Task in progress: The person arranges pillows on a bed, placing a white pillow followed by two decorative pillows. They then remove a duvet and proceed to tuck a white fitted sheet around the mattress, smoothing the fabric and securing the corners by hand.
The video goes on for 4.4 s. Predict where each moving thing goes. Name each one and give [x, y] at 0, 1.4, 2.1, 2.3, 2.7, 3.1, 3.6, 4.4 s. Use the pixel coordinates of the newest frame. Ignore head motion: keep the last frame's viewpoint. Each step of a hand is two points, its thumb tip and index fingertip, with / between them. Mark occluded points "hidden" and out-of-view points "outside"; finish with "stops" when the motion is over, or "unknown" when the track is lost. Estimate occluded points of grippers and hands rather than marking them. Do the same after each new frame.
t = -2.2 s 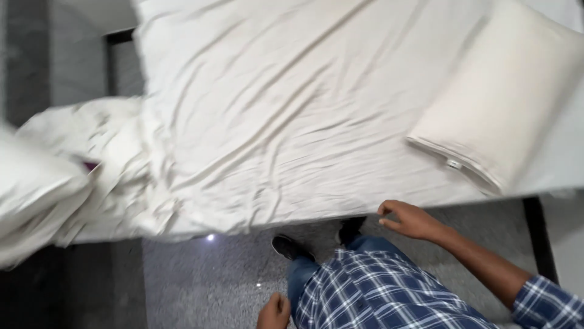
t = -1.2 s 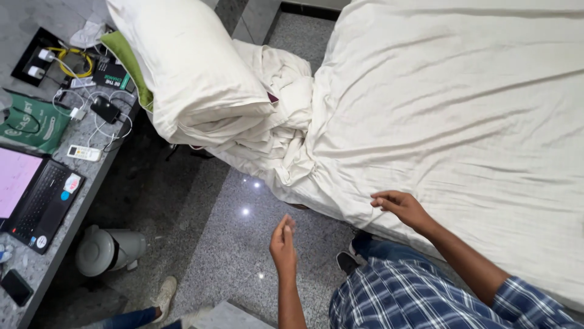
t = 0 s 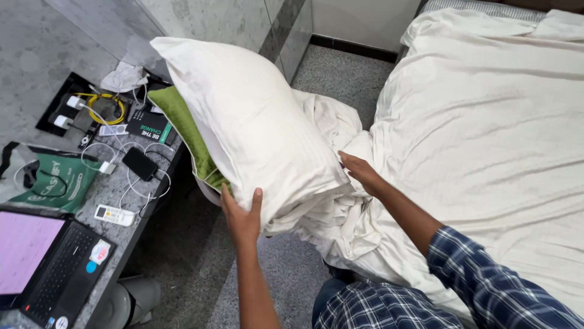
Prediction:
white striped pillow: [255, 133] [430, 196] [568, 310] outside outside outside outside outside
left hand: [260, 192]/[222, 184] [382, 276]/[380, 245] outside/[533, 310] outside/[554, 307] outside outside outside [453, 301]/[450, 289]
right hand: [343, 157]/[340, 153] [548, 303]/[544, 277] outside outside outside outside outside [569, 301]/[563, 291]

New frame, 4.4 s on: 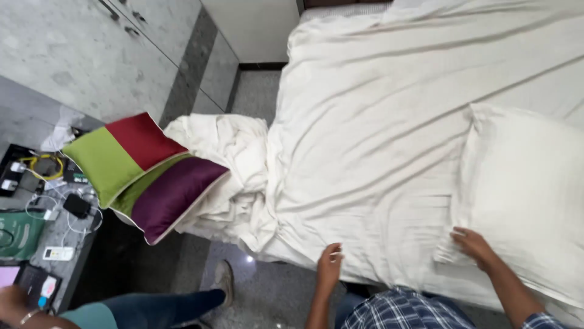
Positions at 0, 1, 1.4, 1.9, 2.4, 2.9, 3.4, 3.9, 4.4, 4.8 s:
green and purple cushion: [169, 194] [169, 184] [176, 187] [206, 220] [305, 193] [449, 239] [537, 263] outside outside outside
left hand: [340, 252]/[338, 242] [168, 213]/[143, 224] [164, 212]/[160, 214] [194, 255]/[189, 252] [273, 235]/[269, 217] [417, 274]/[418, 252] [526, 280]/[528, 267] outside outside outside
right hand: [449, 231]/[452, 225] [261, 189]/[264, 184] [210, 160]/[228, 152] [227, 178]/[238, 184] [362, 199]/[363, 192] outside/[562, 321] outside outside outside outside

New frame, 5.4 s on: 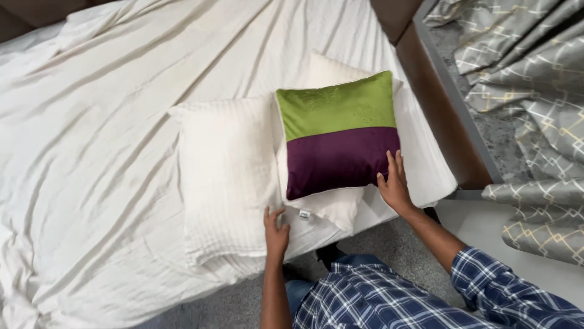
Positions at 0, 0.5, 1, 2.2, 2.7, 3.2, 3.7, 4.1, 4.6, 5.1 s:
green and purple cushion: [339, 135] [332, 150] stops
left hand: [286, 228]/[283, 210] [237, 290]/[236, 291] outside outside outside outside outside outside outside outside
right hand: [376, 175]/[389, 151] [299, 225]/[297, 207] [234, 297]/[231, 288] [67, 315]/[72, 298] outside outside outside outside outside outside

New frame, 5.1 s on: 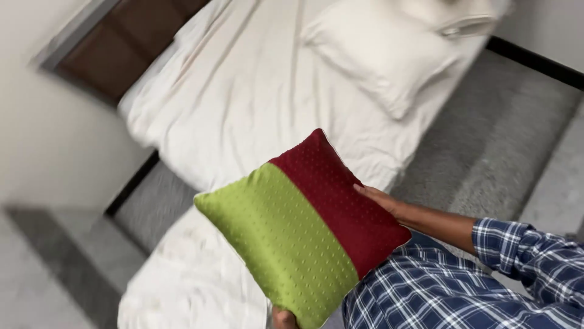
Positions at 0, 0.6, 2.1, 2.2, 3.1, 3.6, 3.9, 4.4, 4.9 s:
green and red cushion: [303, 228] [396, 157] [421, 64] [411, 57] [404, 43] [411, 30] [405, 35] stops
left hand: [285, 300]/[285, 275] [357, 186]/[345, 177] [403, 68]/[388, 68] [399, 67]/[385, 66] [421, 61]/[398, 59] [433, 119]/[419, 118] [420, 186]/[409, 184] [367, 241]/[356, 242] [301, 303]/[282, 302]
right hand: [357, 184]/[345, 185] [461, 135]/[443, 140] [477, 34]/[471, 22] [470, 24]/[463, 11] [453, 5]/outside [428, 48]/[418, 30] [413, 119]/[399, 109] [391, 175]/[383, 176] [351, 185]/[341, 185]

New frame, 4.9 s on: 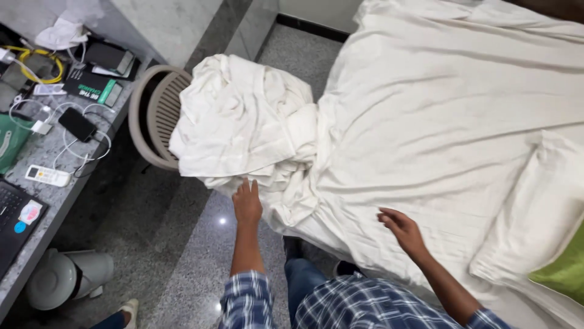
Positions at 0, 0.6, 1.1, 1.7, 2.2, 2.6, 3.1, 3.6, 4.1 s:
white towel: [239, 123] [247, 114] [292, 176] [311, 208] [306, 174] [350, 201] [507, 273] [522, 275] [522, 275]
left hand: [257, 197]/[254, 179] [229, 148]/[228, 141] [302, 231]/[316, 220] [282, 262]/[300, 234] unknown
right hand: [385, 218]/[381, 208] [337, 223]/[339, 211] [291, 201]/[315, 164] [315, 224]/[327, 198] [346, 251]/[369, 218] [386, 284]/[396, 260] [525, 285]/[534, 272] [547, 236]/[553, 222] [463, 254]/[474, 247]

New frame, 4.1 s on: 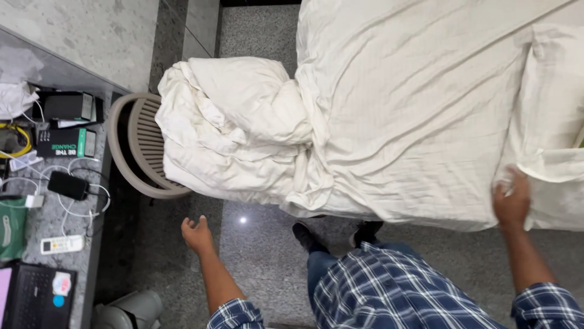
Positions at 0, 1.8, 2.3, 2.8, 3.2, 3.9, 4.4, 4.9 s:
bundled white duvet: [233, 130] hidden [217, 259] [220, 271] [215, 288] [217, 269] stops
white bed sheet: [411, 105] [411, 105] [411, 105] [411, 105] [411, 105] [411, 105] [361, 129] [344, 123]
right hand: [493, 186]/[501, 174] [387, 230]/[384, 225] [365, 239]/[363, 226] [350, 237]/[350, 224] [349, 231]/[349, 218] [345, 202]/[348, 196] [300, 192]/[308, 189] [281, 154]/[299, 135]

